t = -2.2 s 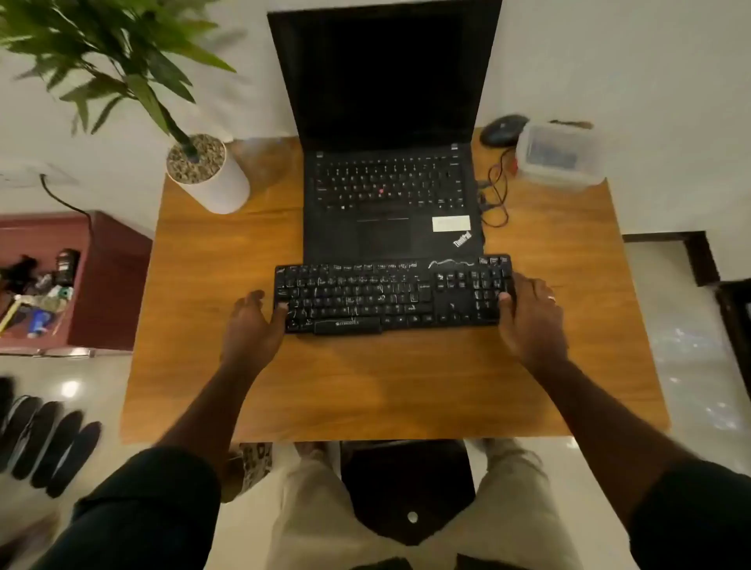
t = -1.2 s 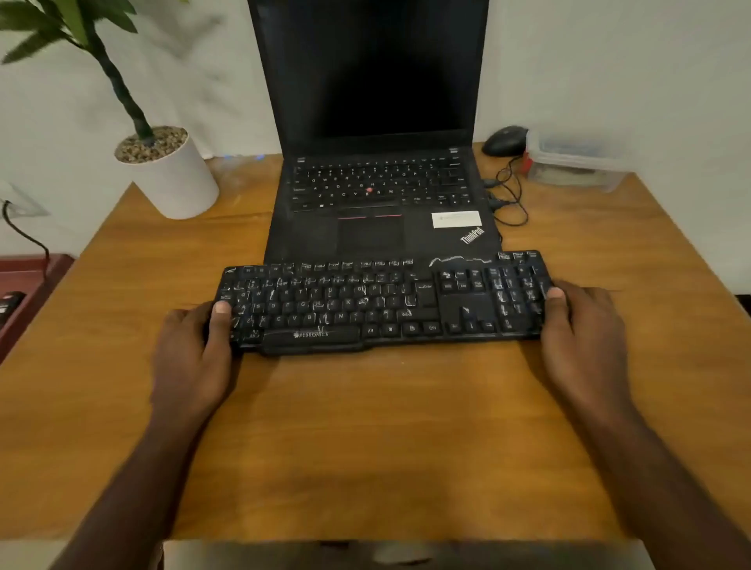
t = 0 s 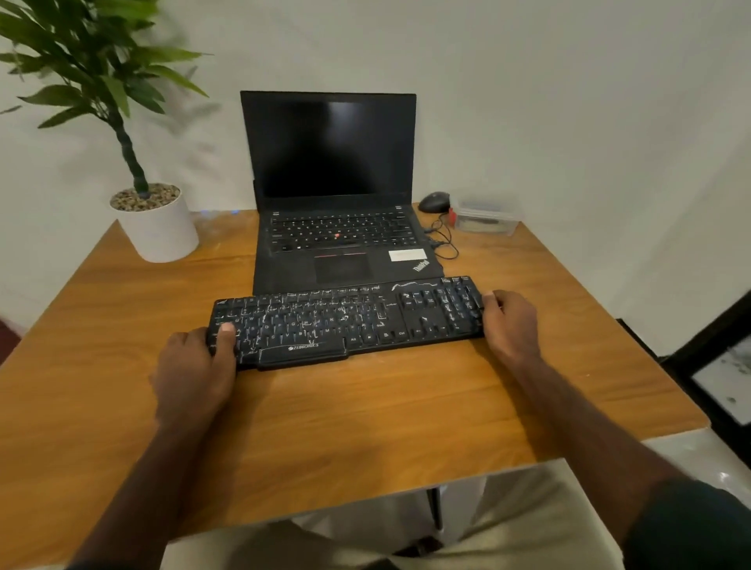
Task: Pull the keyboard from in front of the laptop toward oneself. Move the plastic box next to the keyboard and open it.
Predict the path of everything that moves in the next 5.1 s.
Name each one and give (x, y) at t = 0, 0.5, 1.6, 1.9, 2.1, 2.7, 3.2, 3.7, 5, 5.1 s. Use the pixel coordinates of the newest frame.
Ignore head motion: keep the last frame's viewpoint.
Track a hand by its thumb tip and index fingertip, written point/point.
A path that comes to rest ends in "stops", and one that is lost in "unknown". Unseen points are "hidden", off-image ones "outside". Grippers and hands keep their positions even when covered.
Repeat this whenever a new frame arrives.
black external keyboard: (349, 321) (352, 343) (362, 408) stops
clear plastic box: (483, 219) (483, 219) (483, 219) (483, 219) (483, 219) (483, 230) (491, 278) (485, 301) (485, 293) (485, 292)
clear plastic lid: (485, 206) (485, 206) (485, 206) (485, 206) (485, 206) (486, 215) (492, 264) (487, 287) (497, 253) (491, 255)
black cleaning brush: hidden hidden hidden hidden hidden (486, 216) (488, 267) (482, 289) stops
left hand: (223, 321)/(215, 351) (203, 341)/(201, 388) (359, 256)/(349, 275) (427, 194)/(422, 214) (435, 181)/(434, 200) (453, 211)/(449, 228) (457, 251)/(461, 267) (448, 272)/(453, 295) (464, 317)/(459, 272) (463, 317)/(459, 272)
right hand: (489, 292)/(478, 308) (510, 310)/(496, 326) (502, 287)/(496, 297) (506, 238)/(505, 249) (520, 214)/(517, 223) (526, 225)/(519, 235) (545, 269)/(539, 283) (527, 288)/(542, 280) (515, 227)/(504, 229) (507, 234)/(494, 233)

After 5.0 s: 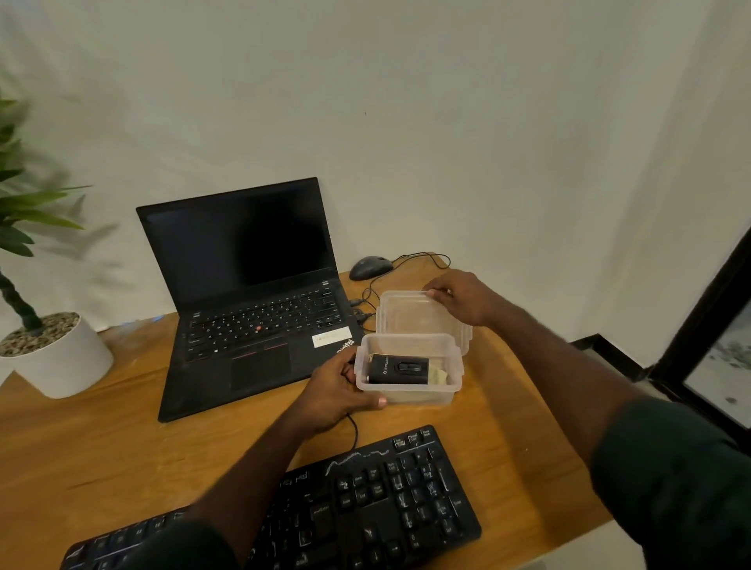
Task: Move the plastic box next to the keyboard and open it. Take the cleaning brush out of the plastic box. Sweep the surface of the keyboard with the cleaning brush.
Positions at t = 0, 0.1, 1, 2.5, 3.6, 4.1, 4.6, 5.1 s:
black cleaning brush: (398, 369) (398, 369) (396, 366) (283, 417) (186, 475) outside (60, 540) outside
left hand: (385, 406)/(376, 354) (384, 406)/(376, 354) (381, 409)/(362, 351) (289, 471)/(273, 394) (181, 501)/(167, 465) outside (74, 552)/(61, 520) outside
right hand: (430, 292)/(423, 294) (428, 298)/(417, 297) (404, 378)/(400, 345) (294, 400)/(296, 374) (222, 479)/(217, 453) outside/(280, 502) outside/(297, 494) outside/(300, 495)

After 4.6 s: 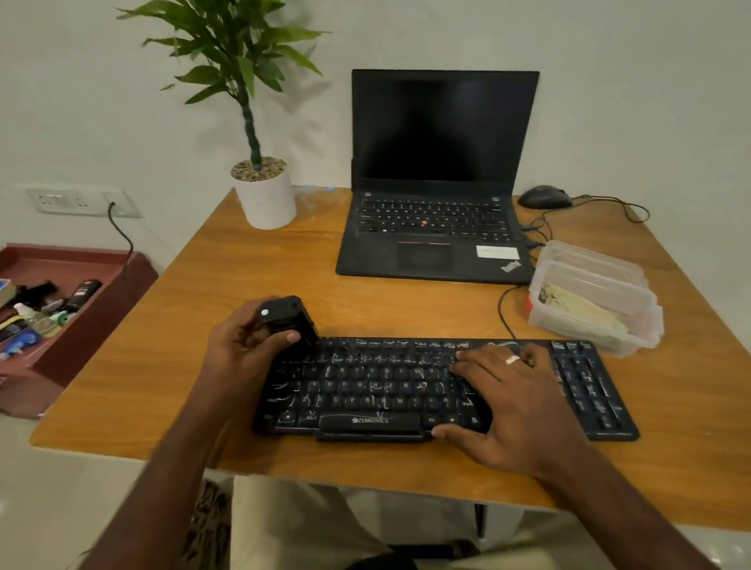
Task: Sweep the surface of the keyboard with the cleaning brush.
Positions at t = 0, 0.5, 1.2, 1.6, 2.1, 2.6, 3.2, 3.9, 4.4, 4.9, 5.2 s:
black cleaning brush: (290, 323) (251, 324) (327, 312) (316, 313) (307, 314) (286, 314) (341, 294) (375, 303) (376, 295) (397, 311) (395, 295)
left hand: (294, 336)/(292, 309) (256, 333)/(250, 307) (328, 322)/(331, 298) (316, 317)/(317, 297) (307, 319)/(306, 299) (284, 317)/(283, 298) (345, 300)/(343, 280) (379, 307)/(378, 287) (380, 297)/(379, 278) (397, 312)/(399, 293) (398, 295)/(395, 278)

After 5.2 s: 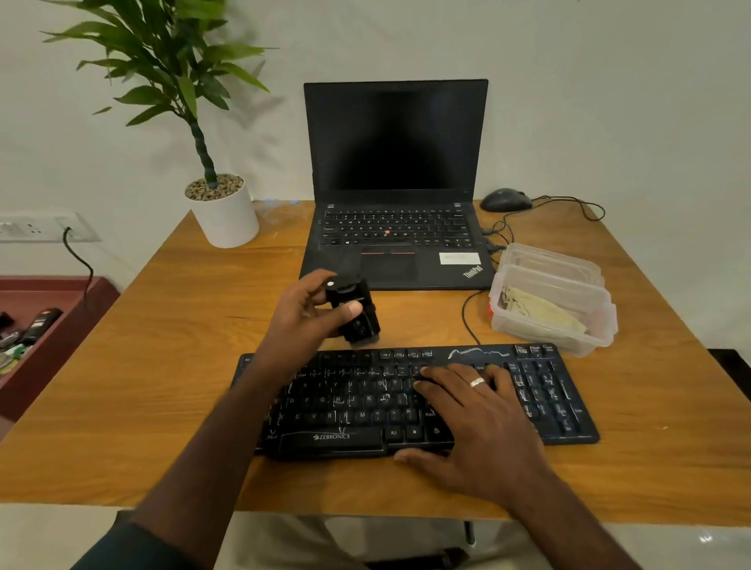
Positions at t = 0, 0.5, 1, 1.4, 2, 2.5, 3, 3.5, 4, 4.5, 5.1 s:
black external keyboard: (413, 400) (413, 400) (413, 400) (413, 400) (413, 400) (413, 400) (413, 400) (413, 400) (413, 400) (355, 408) (360, 405)
black cleaning brush: (353, 310) (375, 321) (401, 323) (403, 322) (400, 325) (404, 323) (427, 316) (429, 307) (399, 331) (416, 326) (435, 322)
left hand: (356, 310)/(352, 294) (376, 321)/(372, 302) (405, 329)/(404, 307) (404, 320)/(404, 300) (405, 333)/(404, 310) (408, 334)/(408, 308) (434, 324)/(431, 300) (436, 317)/(429, 298) (395, 335)/(392, 313) (420, 329)/(415, 309) (442, 331)/(435, 309)
right hand: (398, 450)/(421, 385) (396, 450)/(419, 384) (397, 450)/(420, 384) (398, 448)/(420, 382) (398, 448)/(421, 383) (399, 447)/(423, 383) (400, 447)/(422, 383) (401, 447)/(423, 384) (399, 450)/(420, 384) (352, 461)/(373, 394) (432, 450)/(444, 392)

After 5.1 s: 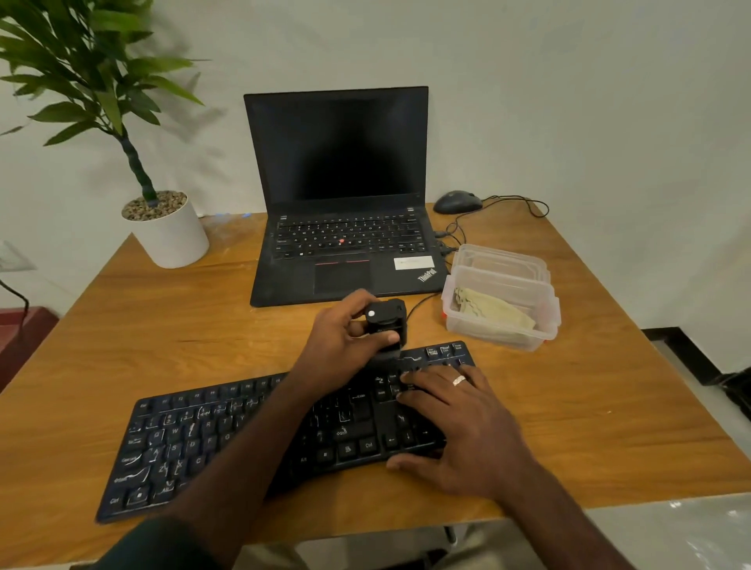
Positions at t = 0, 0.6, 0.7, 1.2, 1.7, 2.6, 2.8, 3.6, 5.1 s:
black cleaning brush: (386, 329) (387, 314) (377, 320) (400, 325) (408, 328) (352, 333) (359, 322) (437, 305) (444, 313)
left hand: (393, 337)/(385, 317) (394, 324)/(382, 308) (382, 325)/(371, 312) (404, 331)/(395, 315) (413, 335)/(404, 315) (358, 341)/(350, 324) (364, 330)/(355, 313) (444, 313)/(432, 295) (452, 323)/(437, 307)

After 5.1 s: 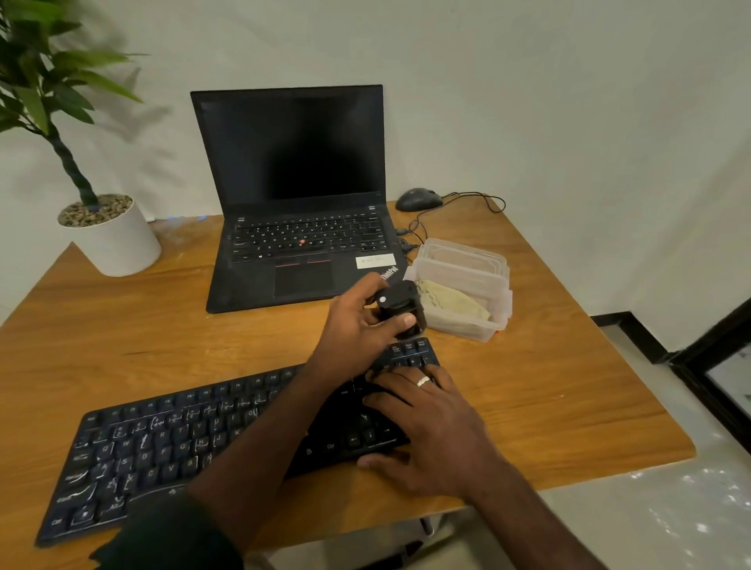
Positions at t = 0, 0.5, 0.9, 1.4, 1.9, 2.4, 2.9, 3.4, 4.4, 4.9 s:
black external keyboard: (268, 430) (268, 430) (268, 430) (268, 430) (267, 427) (306, 418) (318, 412) stops
black cleaning brush: (401, 310) (396, 324) (381, 322) (400, 317) (280, 333) (22, 412) (138, 383) (126, 387) (147, 373) (193, 343)
left hand: (410, 320)/(395, 305) (402, 331)/(390, 315) (386, 329)/(375, 312) (405, 326)/(394, 308) (288, 339)/(271, 325) (21, 425)/(6, 393) (143, 395)/(138, 374) (135, 398)/(128, 380) (155, 381)/(141, 366) (199, 359)/(182, 344)
right hand: (359, 454)/(368, 399) (359, 457)/(368, 399) (361, 459)/(370, 407) (362, 458)/(372, 408) (366, 456)/(365, 393) (286, 492)/(293, 413) (286, 481)/(294, 416) stops

